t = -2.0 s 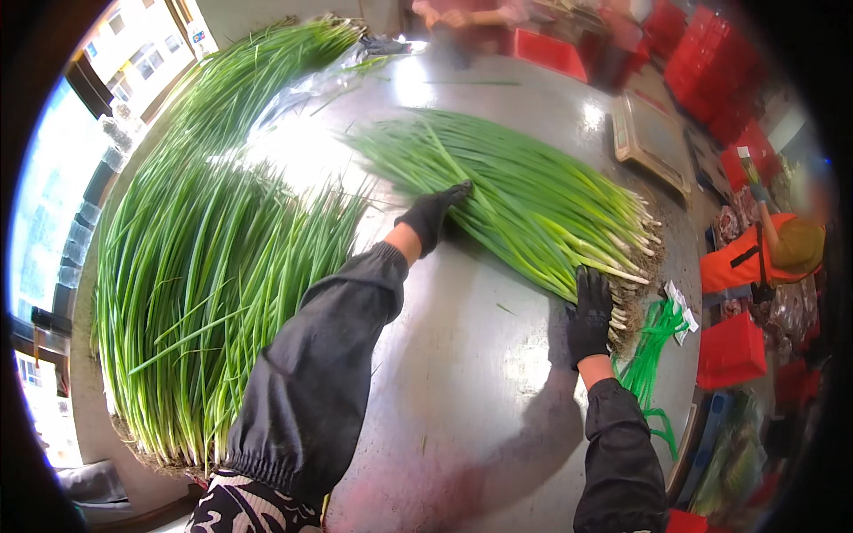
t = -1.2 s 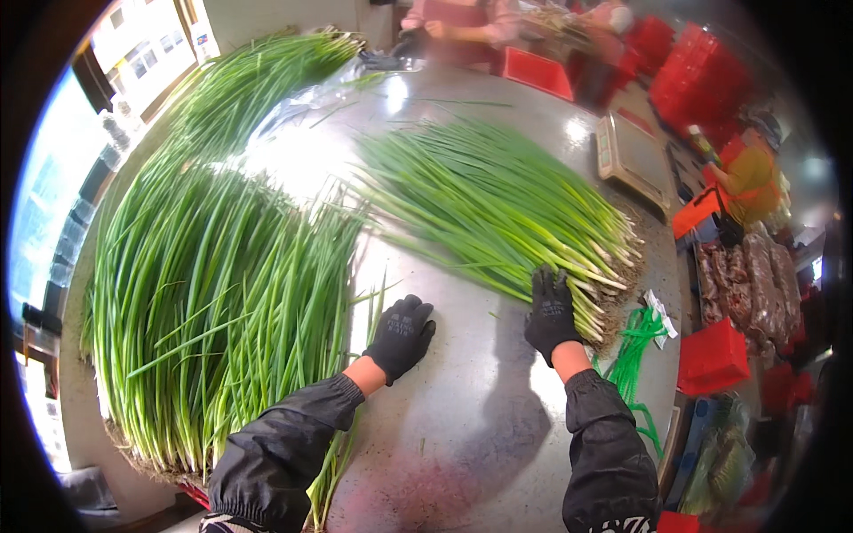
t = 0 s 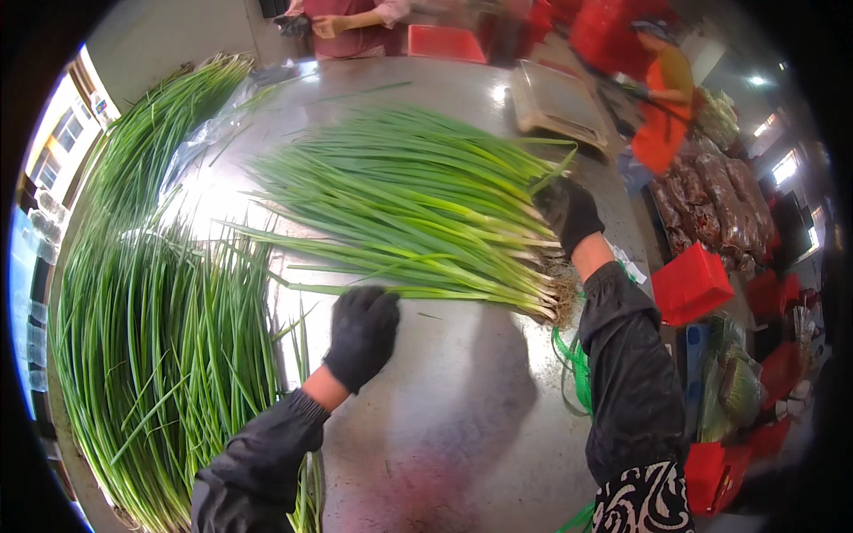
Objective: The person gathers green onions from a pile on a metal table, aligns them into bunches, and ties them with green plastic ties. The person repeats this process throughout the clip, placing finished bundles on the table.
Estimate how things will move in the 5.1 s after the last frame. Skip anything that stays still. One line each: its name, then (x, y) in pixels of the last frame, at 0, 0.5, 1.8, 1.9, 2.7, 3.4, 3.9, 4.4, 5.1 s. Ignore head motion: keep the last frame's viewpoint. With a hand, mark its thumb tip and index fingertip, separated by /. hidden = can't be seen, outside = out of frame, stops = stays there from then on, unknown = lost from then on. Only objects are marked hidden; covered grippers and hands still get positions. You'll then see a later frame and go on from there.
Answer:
bunch of green onions: hidden hidden hidden hidden (287, 488) (329, 479) (365, 497) (362, 525) (338, 523)
loose onion leaf: (553, 167) (595, 218) outside hidden hidden hidden hidden hidden hidden
left hand: (401, 310)/(403, 297) (528, 233)/(531, 203) outside outside outside/(268, 511) outside/(360, 527) outside/(365, 522) outside outside
right hand: (562, 177)/(551, 177) (635, 216)/(628, 210) outside outside outside/(339, 530) outside outside outside outside

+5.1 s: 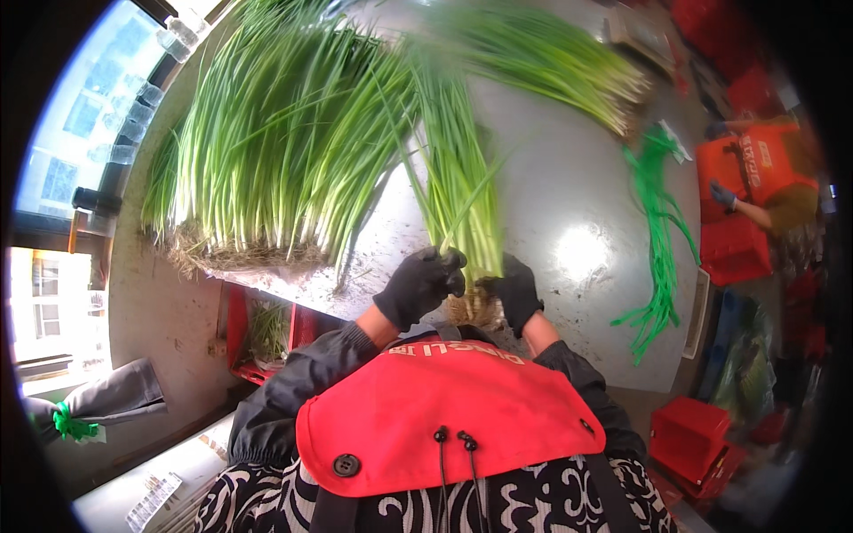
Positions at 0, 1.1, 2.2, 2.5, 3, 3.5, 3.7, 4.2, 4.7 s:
bunch of green onions: (462, 200) (479, 214) (490, 195) (487, 197) (487, 200) (547, 211) (549, 207) (533, 210) (540, 208)
left hand: (454, 262)/(457, 265) (450, 271)/(450, 266) (529, 246)/(519, 258) (526, 263)/(518, 269) (523, 286)/(517, 276) (492, 253)/(495, 252) (500, 246)/(496, 246) (532, 256)/(524, 263) (530, 267)/(519, 256)
right hand: (488, 280)/(489, 258) (531, 276)/(525, 270) (543, 279)/(535, 274) (537, 280)/(528, 274) (534, 282)/(526, 280) (556, 266)/(549, 266) (557, 270)/(551, 267) (534, 294)/(539, 281) (525, 305)/(516, 298)

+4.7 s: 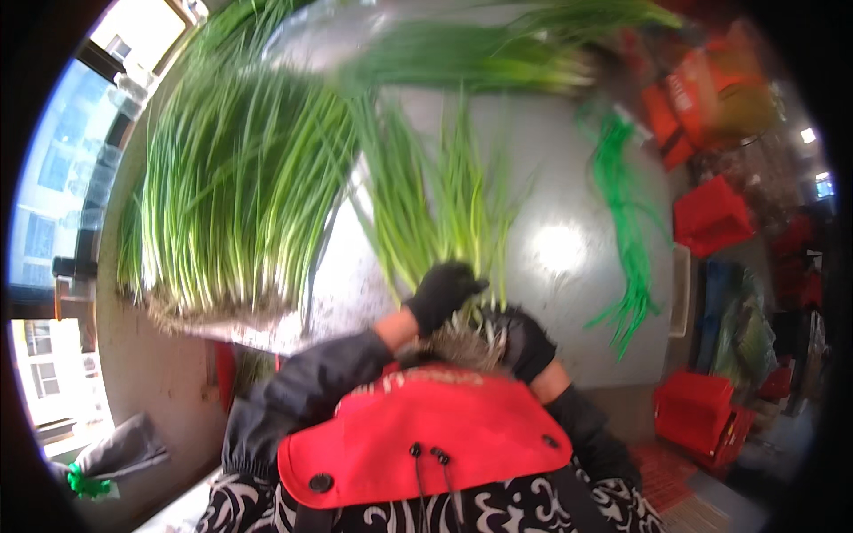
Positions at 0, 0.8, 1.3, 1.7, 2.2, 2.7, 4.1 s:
bunch of green onions: (482, 227) (470, 215) (463, 225) (483, 213) (476, 223) (489, 220) (442, 224)
small bunch of green onions: (404, 220) (404, 220) (404, 220) (404, 220) (404, 220) (404, 220) (371, 239)
loose onion leaf: hidden hidden hidden (391, 350) (181, 371) hidden hidden
left hand: (481, 288)/(470, 278) (479, 275)/(482, 280) (491, 321)/(491, 313) (373, 359)/(362, 350) (176, 379)/(163, 365) (400, 307)/(399, 302) (421, 323)/(421, 320)
right hand: (482, 327)/(473, 321) (478, 318)/(472, 306) (456, 302)/(449, 293) (486, 249)/(472, 256) (464, 290)/(471, 288) (495, 281)/(489, 282) (448, 294)/(462, 279)

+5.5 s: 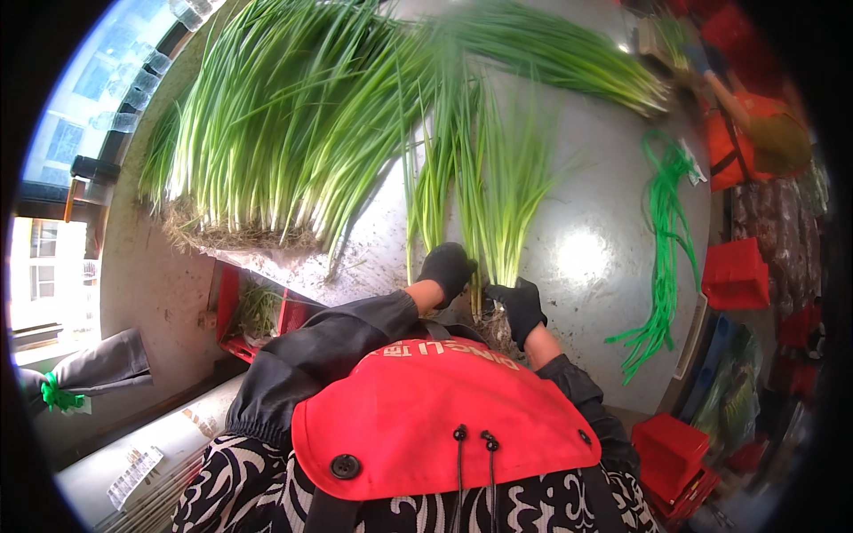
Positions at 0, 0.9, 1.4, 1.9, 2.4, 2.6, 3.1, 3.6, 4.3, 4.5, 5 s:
bunch of green onions: (509, 213) (511, 204) (506, 202) (503, 200) (506, 199) (509, 196) (512, 188) (530, 188) (535, 201) (585, 198) (556, 241)
loose onion leaf: hidden (461, 257) (307, 259) (394, 244) (457, 234) (461, 248) (306, 312) (217, 287) hidden hidden hidden
left hand: (475, 262)/(462, 270) (475, 287)/(473, 289) (326, 300)/(338, 287) (461, 266)/(454, 273) (486, 267)/(478, 275) (479, 285)/(475, 284) (292, 311)/(293, 307) (209, 269)/(195, 254) (555, 242)/(560, 247) (583, 233)/(605, 230) (542, 257)/(549, 248)
right hand: (490, 287)/(491, 281) (497, 298)/(492, 282) (485, 273)/(491, 267) (492, 276)/(489, 278) (498, 287)/(480, 287) (498, 285)/(484, 282) (492, 262)/(481, 262) (520, 272)/(513, 264) (530, 343)/(553, 311) (565, 334)/(561, 299) (549, 318)/(537, 311)

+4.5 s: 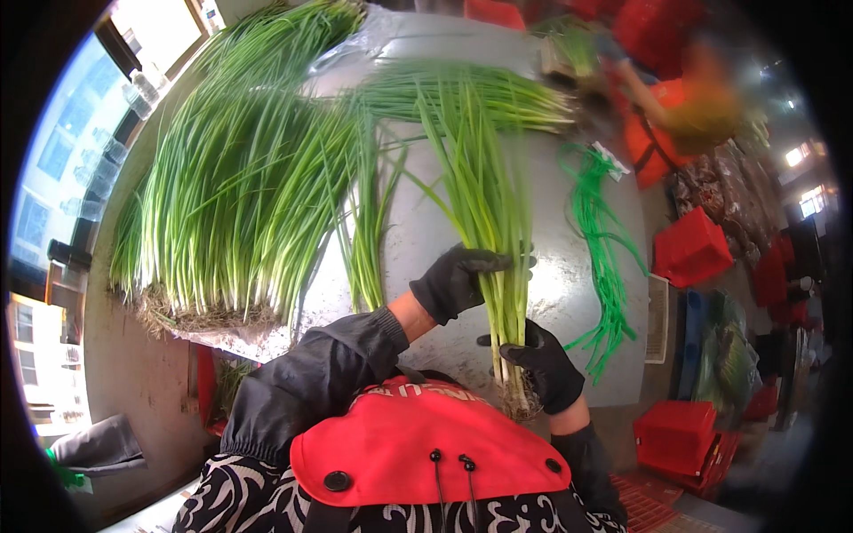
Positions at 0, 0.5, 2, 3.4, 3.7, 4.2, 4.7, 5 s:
bunch of green onions: (493, 227) (484, 272) (465, 258) (488, 278) (489, 273) (488, 257) (488, 244) (480, 252)
left hand: (497, 258)/(520, 250) (475, 290)/(482, 280) (485, 323)/(488, 318) (383, 274)/(376, 274) (402, 307)/(396, 307) (316, 359)/(318, 359) (370, 351)/(373, 344) (465, 313)/(464, 318)
right hand: (503, 350)/(496, 321) (492, 342)/(481, 338) (488, 345)/(469, 346) (500, 339)/(489, 340) (494, 352)/(488, 351) (492, 347)/(486, 346) (491, 325)/(479, 323) (484, 339)/(468, 342)

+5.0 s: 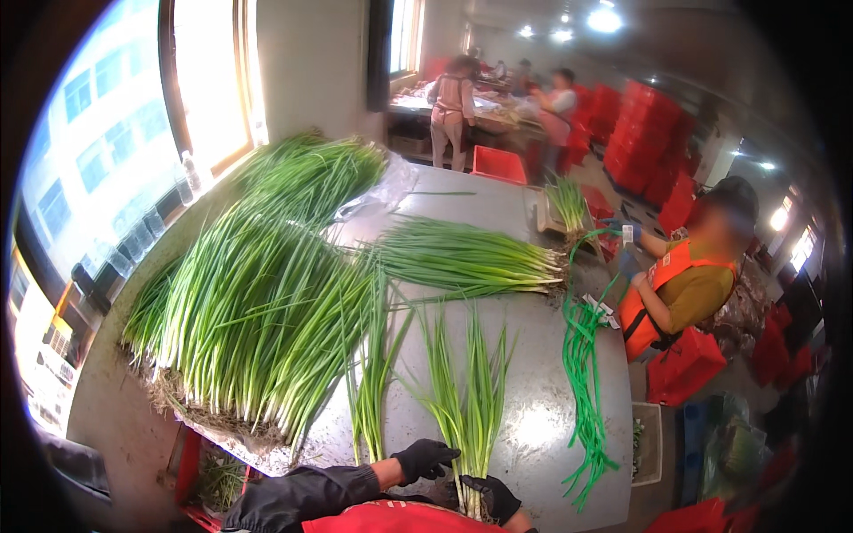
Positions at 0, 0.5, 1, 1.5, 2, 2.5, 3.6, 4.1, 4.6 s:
bunch of green onions: (469, 406) (473, 409) (474, 405) (478, 413) (488, 427) (491, 435) (484, 441) (469, 432) (487, 416)
green plastic tie with white tag: hidden hidden hidden hidden (524, 371) (524, 371) (524, 371) (552, 342) (524, 353)
left hand: (453, 457)/(452, 461) (455, 461)/(456, 463) (471, 449)/(470, 449) (459, 442)/(464, 445) (453, 371)/(459, 374) (414, 348)/(423, 344) (495, 378)/(496, 362) (533, 323)/(541, 315) (467, 489)/(447, 488)
right hand: (469, 478)/(455, 481) (465, 483)/(455, 477) (471, 478)/(453, 470) (469, 480)/(457, 475) (485, 491)/(474, 486) (494, 498)/(485, 495) (477, 506)/(473, 504) (471, 512)/(465, 510) (492, 489)/(487, 486)

